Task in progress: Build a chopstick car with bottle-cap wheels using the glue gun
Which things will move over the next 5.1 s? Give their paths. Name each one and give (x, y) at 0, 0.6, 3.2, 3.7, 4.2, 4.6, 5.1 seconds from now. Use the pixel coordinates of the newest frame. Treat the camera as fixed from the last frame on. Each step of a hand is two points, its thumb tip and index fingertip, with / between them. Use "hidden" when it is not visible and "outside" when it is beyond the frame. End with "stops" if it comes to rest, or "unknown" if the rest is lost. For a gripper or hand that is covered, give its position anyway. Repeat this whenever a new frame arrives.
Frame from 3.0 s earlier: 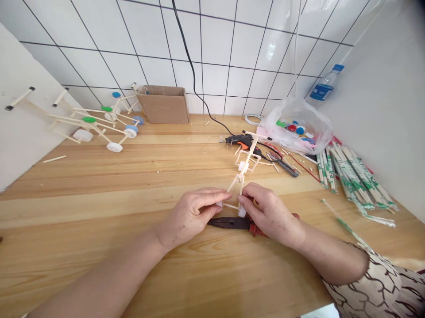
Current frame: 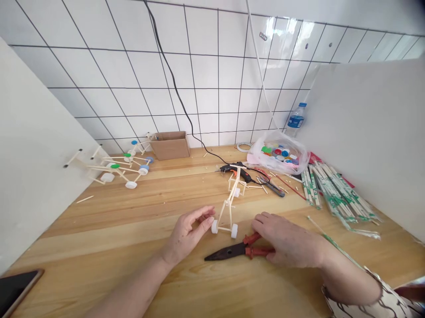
red-handled pliers: (244, 249) (254, 230) stops
small clear bag of green clay: (267, 150) (267, 150) (266, 149) (268, 148) (271, 183) (226, 247) (232, 295)
right hand: (259, 253)/(257, 245) (259, 210)/(259, 211) (265, 148)/(267, 148) (270, 146)/(272, 146) (285, 179)/(282, 160) (246, 248)/(230, 229) (233, 280)/(238, 277)

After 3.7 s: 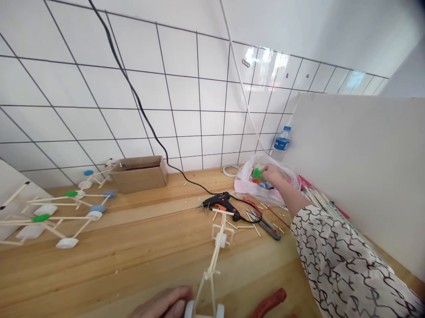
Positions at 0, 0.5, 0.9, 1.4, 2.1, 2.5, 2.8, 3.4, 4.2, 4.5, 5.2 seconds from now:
small clear bag of green clay: (256, 173) (281, 283) hidden hidden hidden hidden hidden hidden hidden hidden hidden
right hand: (259, 172)/(261, 171) (288, 248)/(281, 217) outside outside outside outside outside outside outside outside outside

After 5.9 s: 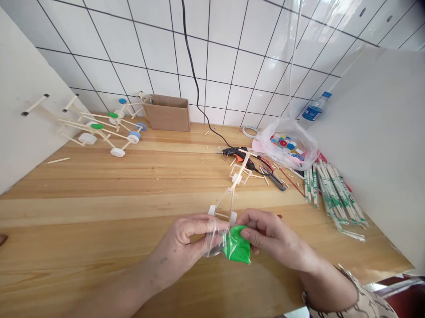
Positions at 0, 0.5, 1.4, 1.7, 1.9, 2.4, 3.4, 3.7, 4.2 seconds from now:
small clear bag of green clay: (231, 243) (230, 248) (229, 254) (231, 247) (231, 250) (232, 242) stops
left hand: (225, 239)/(237, 233) (226, 243)/(236, 242) (226, 246)/(235, 248) (227, 247)/(234, 241) (229, 249)/(238, 246) (227, 245)/(234, 242) (225, 248)/(232, 249) (222, 243)/(230, 243) (221, 244)/(230, 247)
right hand: (242, 233)/(239, 238) (236, 242)/(242, 244) (234, 248)/(238, 249) (235, 241)/(241, 245) (233, 243)/(240, 246) (235, 232)/(241, 237) (232, 233)/(236, 238) (233, 234)/(234, 231) (231, 236)/(233, 234)

